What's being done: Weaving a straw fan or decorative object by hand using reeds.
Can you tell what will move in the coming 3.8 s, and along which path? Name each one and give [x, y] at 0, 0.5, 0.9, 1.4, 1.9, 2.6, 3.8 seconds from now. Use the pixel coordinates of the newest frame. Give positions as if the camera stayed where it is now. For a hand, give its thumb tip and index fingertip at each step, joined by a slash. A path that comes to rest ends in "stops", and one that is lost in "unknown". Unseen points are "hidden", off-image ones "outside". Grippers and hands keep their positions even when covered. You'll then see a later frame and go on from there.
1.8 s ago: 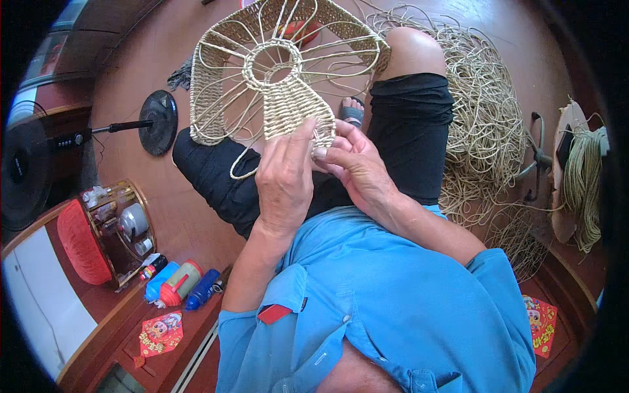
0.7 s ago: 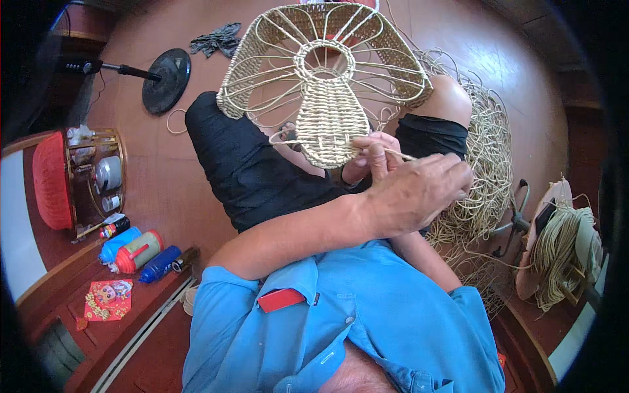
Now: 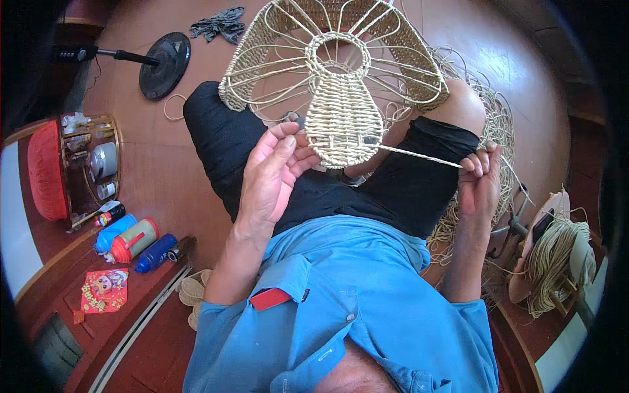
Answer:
working strand of straw cord: [432, 159] [438, 158] [430, 152] [429, 144] [427, 139] [435, 137] [433, 155]
left hand: [289, 139]/[298, 127] [318, 140]/[309, 123] [311, 143]/[314, 141] [298, 137]/[317, 130] [345, 154]/[349, 134] [341, 145]/[355, 127] [377, 154]/[397, 144]
right hand: [503, 148]/[490, 146] [504, 138]/[489, 134] [451, 165]/[453, 157] [393, 151]/[391, 149] [371, 152]/[370, 158] [374, 145]/[384, 134] [478, 153]/[469, 160]

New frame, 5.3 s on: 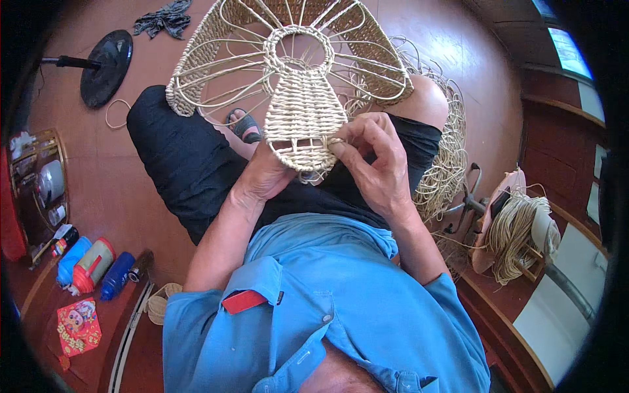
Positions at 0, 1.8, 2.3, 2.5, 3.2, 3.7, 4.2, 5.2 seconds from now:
working strand of straw cord: [336, 140] [363, 125] [360, 124] [359, 125] [347, 84] [337, 79] [332, 87] [310, 98]
left hand: [304, 143]/[316, 119] [285, 148]/[303, 117] [286, 152]/[302, 117] [286, 153]/[300, 118] [286, 149]/[286, 114] [293, 156]/[275, 126] [284, 151]/[280, 141] [278, 152]/[281, 143]
right hand: [341, 147]/[341, 138] [364, 146]/[366, 143] [366, 144]/[371, 143] [358, 146]/[362, 144] [317, 155]/[319, 141] [294, 147]/[299, 136] [299, 155]/[297, 142] [295, 171]/[293, 154]

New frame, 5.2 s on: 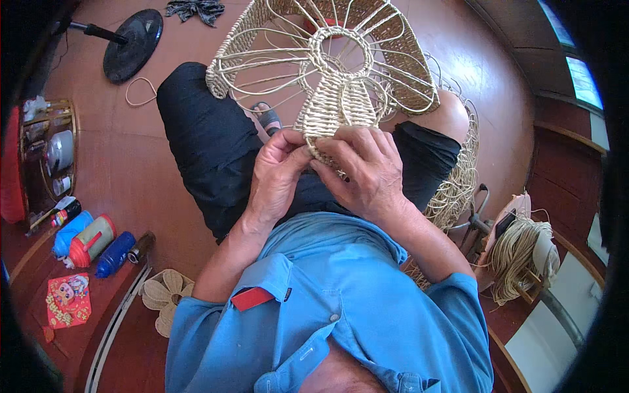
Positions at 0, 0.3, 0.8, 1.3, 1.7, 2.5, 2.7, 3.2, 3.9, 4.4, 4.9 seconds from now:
working strand of straw cord: [346, 98] [269, 146] [221, 153] [216, 166] [301, 161] [399, 123] [399, 136] [383, 169] [359, 151] [352, 167] [220, 128]
left hand: [309, 146]/[312, 138] [220, 147]/[226, 142] [127, 150]/[128, 144] [97, 180]/[93, 158] [86, 205]/[82, 132] [295, 161]/[313, 145] [296, 160]/[313, 142] [300, 147]/[292, 112] [274, 150]/[285, 128] [296, 152]/[295, 124] [181, 146]/[194, 126]
right hand: [323, 166]/[325, 149] [321, 166]/[329, 143] [318, 162]/[337, 130] [310, 165]/[325, 132] [297, 147]/[315, 137] [330, 134]/[340, 131] [334, 141]/[340, 134] [332, 148]/[334, 141] [329, 154]/[332, 139] [334, 150]/[336, 139] [352, 144]/[375, 124]

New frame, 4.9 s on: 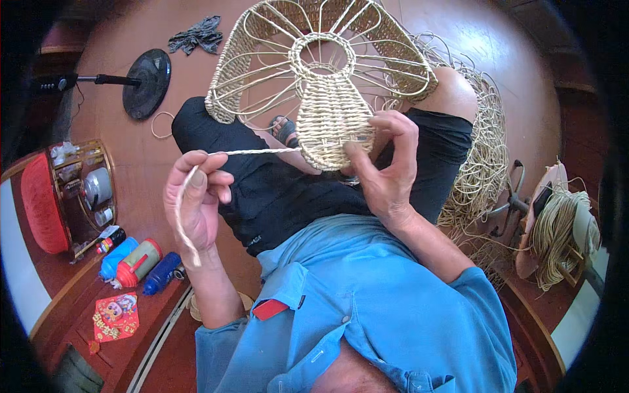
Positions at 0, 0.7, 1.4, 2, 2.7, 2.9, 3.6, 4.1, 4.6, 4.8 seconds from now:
working strand of straw cord: [224, 153] [285, 147] [298, 156] [306, 145] hidden hidden [272, 153] hidden hidden hidden
left hand: [193, 175]/[201, 156] [268, 146]/[272, 137] [294, 153]/[293, 149] [304, 148]/[303, 142] [324, 147]/[322, 142] [330, 145]/[327, 137] [330, 153]/[340, 142] [335, 140]/[335, 135] [341, 142]/[346, 136] [345, 143]/[349, 137]
right hand: [352, 145]/[369, 120] [339, 150]/[329, 129] [332, 158]/[321, 138] [332, 160]/[333, 130] [330, 164]/[331, 124] [333, 165]/[336, 122] [346, 147]/[331, 134] [339, 144]/[328, 136] [366, 142]/[354, 136] [367, 143]/[356, 136]

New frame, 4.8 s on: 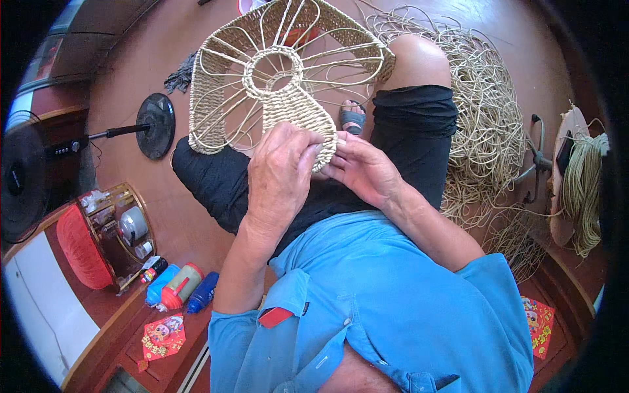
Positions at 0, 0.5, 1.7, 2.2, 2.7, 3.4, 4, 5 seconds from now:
working strand of straw cord: hidden hidden [361, 132] [357, 133] [352, 132] [345, 131] [343, 140] [328, 138]
left hand: [313, 147]/[316, 140] [324, 143]/[318, 138] [279, 155]/[289, 147] [289, 151]/[299, 134] [332, 153]/[336, 137] [306, 151]/[316, 124] [312, 152]/[325, 126] [323, 147]/[331, 122]
right hand: [342, 140]/[330, 136] [346, 145]/[334, 134] [389, 83]/[387, 119] [381, 92]/[375, 122] [357, 106]/[353, 126] [345, 133]/[352, 115] [343, 137]/[351, 120] [340, 142]/[335, 132]

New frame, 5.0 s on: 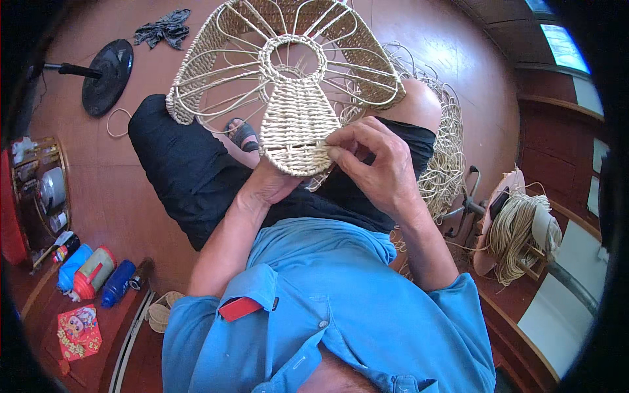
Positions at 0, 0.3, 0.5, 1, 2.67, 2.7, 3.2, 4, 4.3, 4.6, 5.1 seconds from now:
working strand of straw cord: [327, 145] [327, 146] [337, 136] [342, 142] [333, 139] [334, 140] [334, 149] [332, 152] [331, 150] hidden hidden
left hand: [310, 151]/[319, 130] [310, 151]/[316, 129] [291, 137]/[307, 124] [274, 136]/[299, 124] [311, 161]/[313, 139] [310, 161]/[313, 140] [308, 162]/[318, 155] [311, 165]/[313, 146] [312, 168]/[313, 145] [295, 158]/[297, 137] [287, 147]/[287, 126]
right hand: [338, 153]/[336, 142] [336, 152]/[336, 142] [337, 146]/[339, 143] [349, 144]/[345, 139] [344, 137]/[341, 139] [345, 140]/[343, 139] [339, 150]/[338, 145] [339, 153]/[328, 147] [335, 152]/[328, 151] [327, 141]/[319, 139] [341, 148]/[328, 138]

